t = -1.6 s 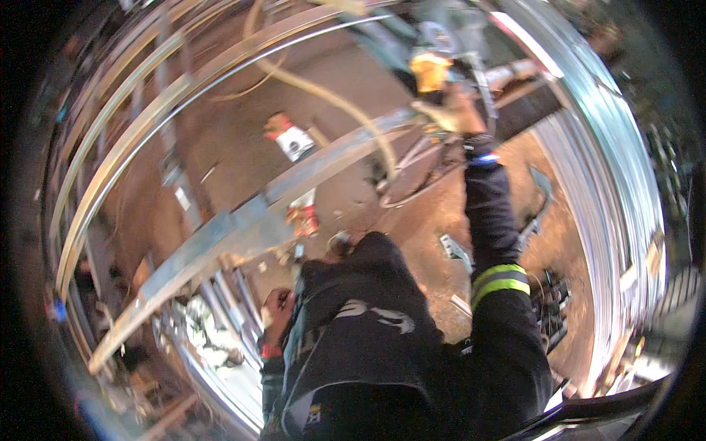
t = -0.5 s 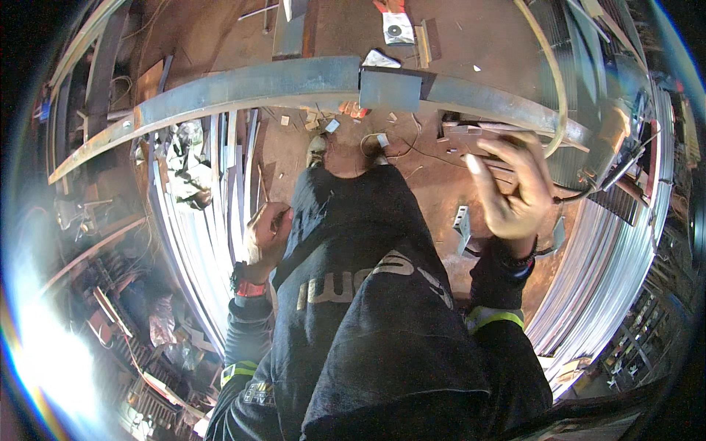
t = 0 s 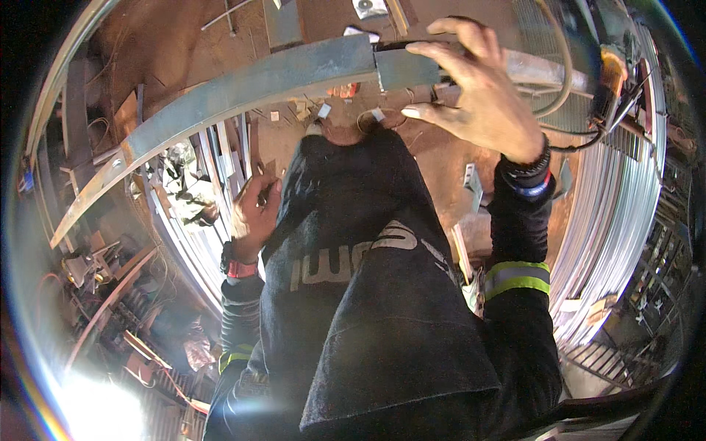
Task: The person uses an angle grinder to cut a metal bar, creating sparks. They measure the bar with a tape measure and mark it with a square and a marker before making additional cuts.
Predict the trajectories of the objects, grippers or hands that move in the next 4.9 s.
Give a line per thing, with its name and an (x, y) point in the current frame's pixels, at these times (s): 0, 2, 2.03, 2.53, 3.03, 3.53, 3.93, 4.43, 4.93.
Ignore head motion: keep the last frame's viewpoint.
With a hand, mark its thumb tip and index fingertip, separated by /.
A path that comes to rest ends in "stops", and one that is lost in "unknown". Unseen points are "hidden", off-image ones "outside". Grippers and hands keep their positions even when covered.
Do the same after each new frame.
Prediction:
tape measure with green blade: outside outside outside outside outside (240, 20) (324, 202) (165, 176) (169, 154)
white chalk marker: outside outside outside outside (392, 0) hidden hidden hidden hidden
left hand: (276, 185)/(272, 180) (146, 204)/(137, 191) (145, 202)/(138, 188) (211, 207)/(198, 188) outside (245, 29)/outside (337, 234)/(333, 113) (183, 129)/(173, 143) (180, 107)/(170, 121)
right hand: (416, 107)/(415, 46) (504, 128)/(517, 104) (490, 124)/(506, 104) outside (406, 29)/(409, 29) (474, 227)/(467, 196) (349, 204)/(348, 185) (404, 58)/(404, 54) (397, 50)/(406, 39)

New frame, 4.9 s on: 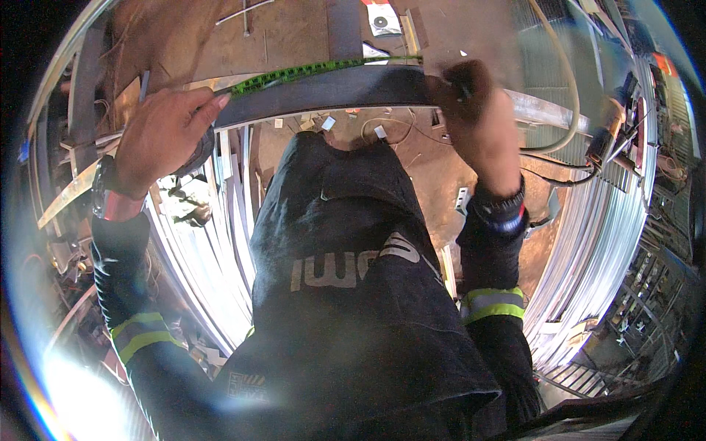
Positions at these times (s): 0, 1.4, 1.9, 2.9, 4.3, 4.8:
tape measure with green blade: (195, 149) (194, 142) (197, 132) (192, 142) outside hidden
white chalk marker: hidden (411, 105) (369, 85) (469, 140) (519, 200) (453, 187)
left hand: (215, 100)/(198, 113) (196, 120)/(192, 119) (190, 126)/(200, 114) (209, 123)/(202, 111) (114, 96)/(108, 83) (76, 159)/(76, 144)
right hand: (444, 86)/(452, 77) (418, 142)/(425, 120) (362, 122)/(373, 98) (469, 186)/(476, 173) (524, 200)/(511, 189) (473, 207)/(478, 188)

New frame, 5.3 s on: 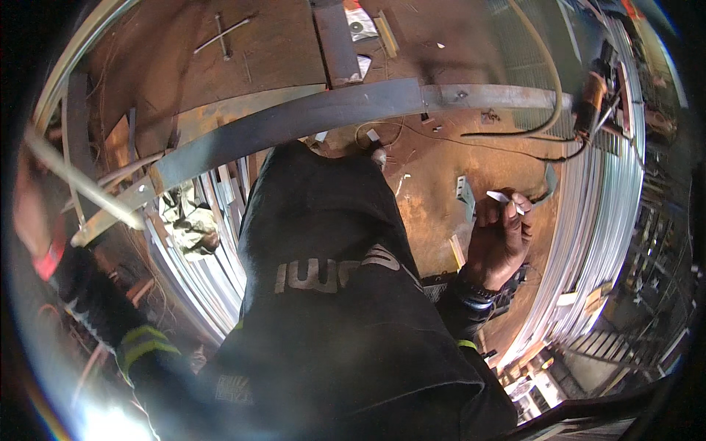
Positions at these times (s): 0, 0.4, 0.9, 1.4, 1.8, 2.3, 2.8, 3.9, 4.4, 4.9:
white chalk marker: (503, 200) (498, 208) (490, 205) (479, 195) (474, 189) (472, 185) (440, 147) (373, 151) (430, 115) (330, 30)
metal try square: (148, 156) (342, 126) (349, 148) (354, 151) (354, 152) (356, 154) (361, 153) (359, 144) (331, 128) (105, 144)
right hand: (514, 210)/(514, 194) (511, 218)/(509, 206) (510, 216)/(503, 205) (499, 206)/(489, 198) (493, 200)/(487, 192) (490, 197)/(484, 187) (449, 173)/(460, 153) (398, 200)/(389, 153) (444, 146)/(451, 132) (350, 45)/(368, 50)

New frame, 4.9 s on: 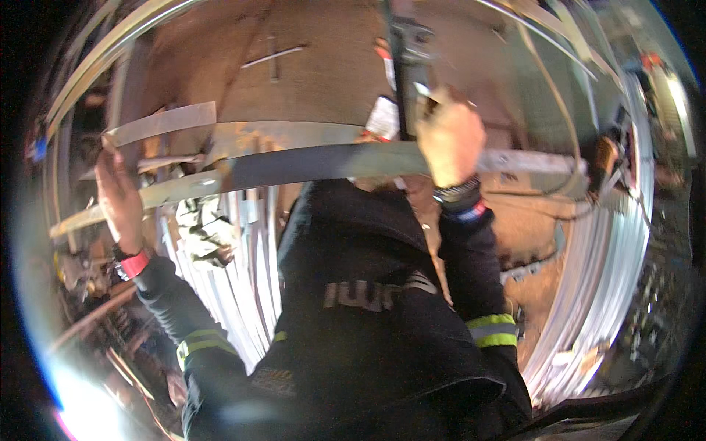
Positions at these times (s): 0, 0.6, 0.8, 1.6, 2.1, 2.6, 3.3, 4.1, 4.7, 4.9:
orange angle grinder: (604, 157) (604, 157) (604, 157) (602, 150) (604, 195) (596, 247) (580, 283) (515, 255) (507, 252) (507, 253)
metal try square: (157, 123) (112, 206) (117, 175) (122, 192) (126, 202) stops
long flat steel bar: (336, 162) (336, 162) (336, 162) (336, 162) (336, 162) (336, 162) (364, 159) (401, 185) stops
left hand: (123, 161)/(112, 147) (118, 178)/(115, 164) (118, 167)/(118, 147) (124, 158)/(112, 104) (580, 255)/(581, 203) (534, 298)/(563, 236) (365, 185)/(365, 124) (396, 196)/(382, 153) (385, 196)/(377, 153) (385, 195)/(377, 153)
right hand: (426, 105)/(439, 112) (482, 112)/(498, 110) (519, 161)/(530, 156) (590, 184)/(597, 194) (578, 229)/(577, 221) (549, 264)/(558, 241) (537, 289)/(552, 271) (496, 295)/(522, 255) (488, 294)/(512, 254) (488, 291)/(512, 254)

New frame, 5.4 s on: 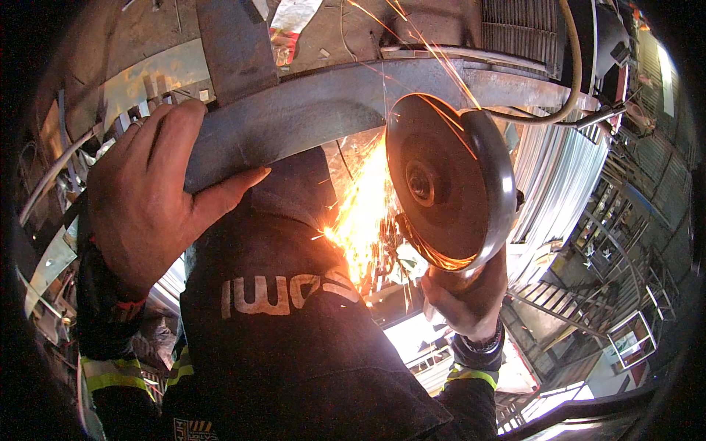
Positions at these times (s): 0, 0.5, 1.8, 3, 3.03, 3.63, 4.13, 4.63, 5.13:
orange angle grinder: (452, 218) (465, 210) (483, 175) (467, 192) (471, 188) (478, 166) (482, 174) (485, 161) (479, 190)
left hand: (229, 172)/(196, 111) (227, 180)/(193, 104) (243, 183)/(199, 108) (244, 171)/(206, 108) (243, 173)/(204, 110) (251, 171)/(205, 103) (255, 174)/(206, 106) (249, 173)/(205, 108) (236, 169)/(202, 102)
right hand: (426, 284)/(464, 220) (432, 284)/(479, 212) (438, 255)/(489, 188) (445, 277)/(486, 200) (444, 276)/(485, 198) (454, 259)/(492, 182) (453, 268)/(492, 195) (456, 255)/(492, 178) (448, 275)/(485, 207)

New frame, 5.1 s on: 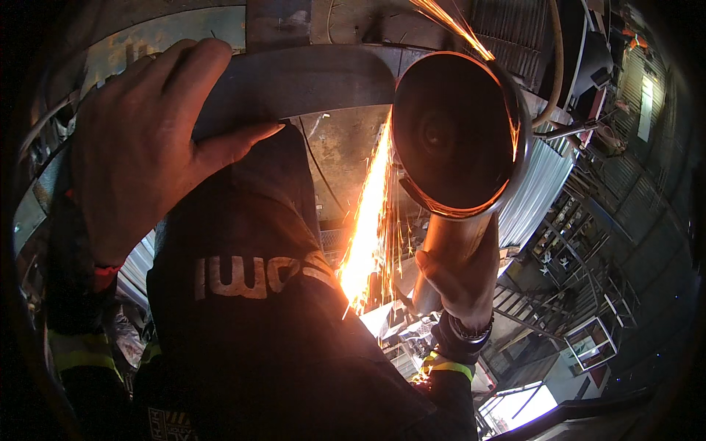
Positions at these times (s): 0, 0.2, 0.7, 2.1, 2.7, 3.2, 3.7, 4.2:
orange angle grinder: (459, 176) (468, 150) (467, 163) (471, 156) (469, 154) (463, 165) (476, 136) (458, 177)
left hand: (230, 131)/(211, 55) (235, 131)/(213, 56) (246, 131)/(222, 55) (255, 135)/(219, 64) (246, 136)/(217, 57) stops
right hand: (426, 255)/(463, 193) (431, 236)/(468, 171) (430, 247)/(467, 181) (437, 242)/(473, 177) (435, 239)/(471, 171) (429, 248)/(466, 183) (439, 226)/(475, 158) (429, 252)/(468, 187)

